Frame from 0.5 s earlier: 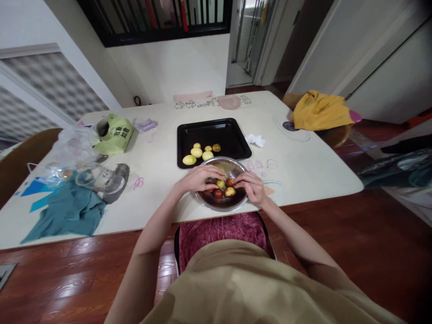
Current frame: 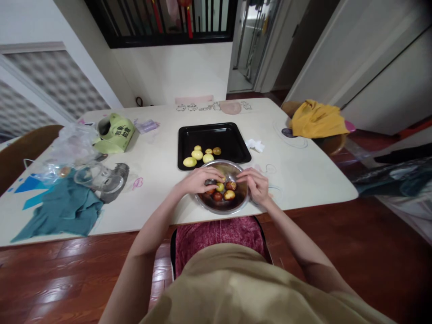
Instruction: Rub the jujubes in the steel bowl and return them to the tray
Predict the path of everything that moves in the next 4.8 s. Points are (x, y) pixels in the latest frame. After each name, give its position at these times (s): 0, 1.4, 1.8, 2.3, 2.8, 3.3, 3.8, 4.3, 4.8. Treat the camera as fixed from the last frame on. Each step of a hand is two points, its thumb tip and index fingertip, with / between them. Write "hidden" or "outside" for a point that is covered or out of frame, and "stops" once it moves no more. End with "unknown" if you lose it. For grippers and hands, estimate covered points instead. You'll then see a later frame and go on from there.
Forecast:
yellow-brown jujube: (217, 150) (228, 174) (228, 178) (228, 180) (228, 180) (231, 180) stops
red and yellow jujube: (209, 151) (209, 151) (209, 151) (209, 151) (209, 151) (209, 151) (209, 149) (216, 161) (215, 174)
left hand: (219, 187)/(226, 184) (219, 182)/(223, 184) (218, 182)/(223, 184) (218, 182)/(223, 183) (218, 181)/(223, 183) (203, 151)/(210, 147) (207, 152)/(215, 150) (216, 166)/(220, 160) (214, 179)/(221, 173)
right hand: (246, 177)/(236, 182) (228, 178)/(223, 174) (228, 183)/(221, 178) (229, 184)/(221, 177) (232, 184)/(225, 180) (245, 187)/(235, 179) (246, 185)/(235, 181) stops

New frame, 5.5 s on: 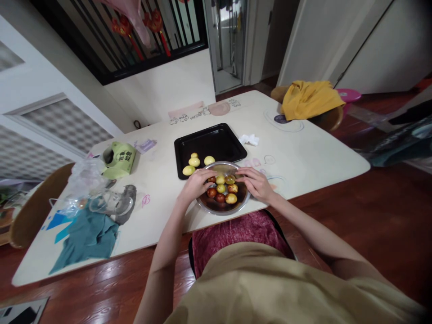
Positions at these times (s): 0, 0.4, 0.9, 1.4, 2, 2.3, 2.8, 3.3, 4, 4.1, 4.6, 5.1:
large yellow fruit: (188, 170) (188, 170) (188, 170) (188, 170) (188, 170) (188, 170) (188, 170) (188, 170) (190, 170) (190, 170) (189, 170) (206, 177)
yellow-green jujube: (194, 155) (194, 155) (193, 155) (186, 153) (215, 195) (214, 199) stops
left hand: (213, 183)/(219, 176) (198, 160)/(202, 157) (190, 158)/(198, 156) (190, 158)/(190, 150) (216, 202)/(220, 192) (217, 206)/(219, 197) (216, 195)/(219, 189) (210, 183)/(215, 180) (195, 172)/(194, 163) (195, 172)/(192, 164) (192, 170)/(189, 163) (211, 185)/(208, 172)

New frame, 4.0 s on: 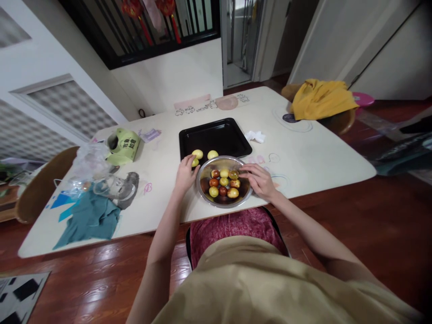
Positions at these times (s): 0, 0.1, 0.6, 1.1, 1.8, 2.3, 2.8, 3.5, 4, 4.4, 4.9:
large yellow fruit: (194, 162) (194, 162) (192, 162) (210, 170) (216, 176) stops
large yellow fruit: (213, 155) (213, 155) (213, 155) (213, 155) (213, 155) (213, 155) (213, 155) (212, 155) (220, 149) (229, 169) (231, 178)
left hand: (199, 165)/(198, 155) (198, 164)/(196, 156) (195, 162)/(193, 155) (214, 178)/(212, 164) (217, 182)/(219, 172) stops
right hand: (248, 178)/(238, 178) (248, 178)/(238, 178) (249, 178)/(238, 178) (249, 178)/(238, 178) (248, 177)/(238, 179) (248, 177)/(238, 179) (248, 167)/(238, 170) (211, 159)/(205, 157) (220, 154)/(214, 148) (232, 175)/(223, 166) (231, 186)/(223, 174)

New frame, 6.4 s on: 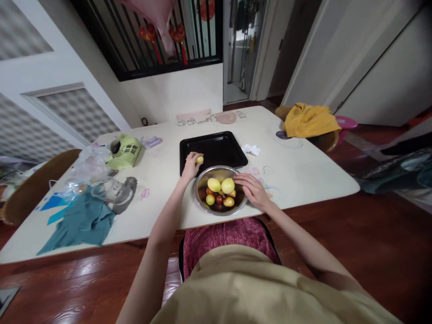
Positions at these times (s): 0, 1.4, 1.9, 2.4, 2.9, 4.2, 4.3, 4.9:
large yellow fruit: (199, 160) (221, 197) (221, 197) (221, 194) (221, 196) (220, 203) stops
left hand: (202, 161)/(204, 156) (226, 206)/(226, 191) (226, 204)/(225, 190) (226, 197)/(225, 185) (227, 201)/(225, 188) (224, 208)/(221, 190) (223, 207)/(220, 190) (196, 188)/(198, 181)

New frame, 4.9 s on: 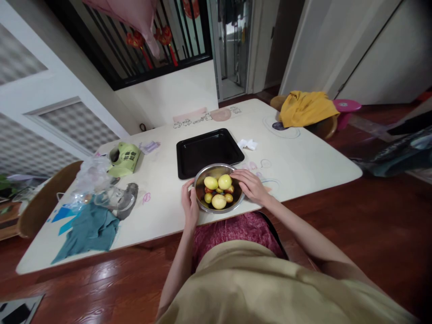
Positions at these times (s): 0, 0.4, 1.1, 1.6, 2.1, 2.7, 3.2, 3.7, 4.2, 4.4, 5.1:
steel bowl: (219, 188) (219, 188) (219, 188) (220, 188) (218, 185) (200, 149) (201, 148) (201, 142) (207, 141) (211, 142) (219, 183)
large yellow fruit: (211, 183) (211, 183) (211, 183) (211, 183) (209, 180) (194, 150) (199, 150) (200, 150) (191, 155) (190, 156) hidden
large yellow fruit: (225, 182) (225, 182) (225, 182) (224, 182) (222, 179) (203, 151) (207, 159) (208, 158) (210, 162) stops
large yellow fruit: (219, 202) (219, 202) (219, 202) (219, 202) (220, 198) (200, 162) (200, 161) hidden hidden hidden hidden
yellow jujube with red patches: (229, 197) (229, 197) (229, 197) (228, 198) (227, 194) (207, 159) hidden hidden hidden hidden hidden
left hand: (193, 188)/(195, 181) (197, 188)/(199, 182) (197, 188)/(200, 183) (198, 189)/(200, 183) (198, 188)/(200, 180) (208, 163)/(193, 147) (209, 166)/(196, 148) (213, 165)/(204, 150) (211, 166)/(209, 158) (210, 166)/(207, 158) (190, 161)/(191, 151)
right hand: (238, 183)/(229, 177) (238, 183)/(229, 177) (239, 183)/(229, 177) (240, 176)/(237, 170) (235, 180)/(234, 182) (217, 148)/(215, 146) (217, 148)/(218, 140) (217, 147)/(218, 132) (222, 145)/(221, 130) (225, 144)/(224, 130) (229, 166)/(231, 166)

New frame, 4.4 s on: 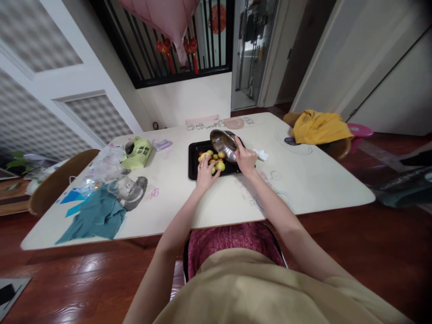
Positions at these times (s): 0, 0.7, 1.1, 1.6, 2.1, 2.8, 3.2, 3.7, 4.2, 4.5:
steel bowl: (226, 147) (232, 187) (228, 192) stops
yellow jujube with red patches: hidden hidden hidden (223, 156) (224, 154) (225, 188) (222, 183) stops
left hand: (220, 170)/(219, 163) (204, 162)/(206, 153) (209, 166)/(216, 163) (211, 175)/(220, 175) (211, 180)/(220, 178) (209, 177)/(218, 182) stops
right hand: (238, 151)/(238, 138) (242, 172)/(242, 173) (233, 171)/(234, 176) (226, 160)/(219, 155) (226, 160)/(222, 154) (226, 192)/(221, 192) (224, 182)/(219, 185) (226, 160)/(216, 160) (226, 165)/(221, 163) (227, 165)/(223, 162)

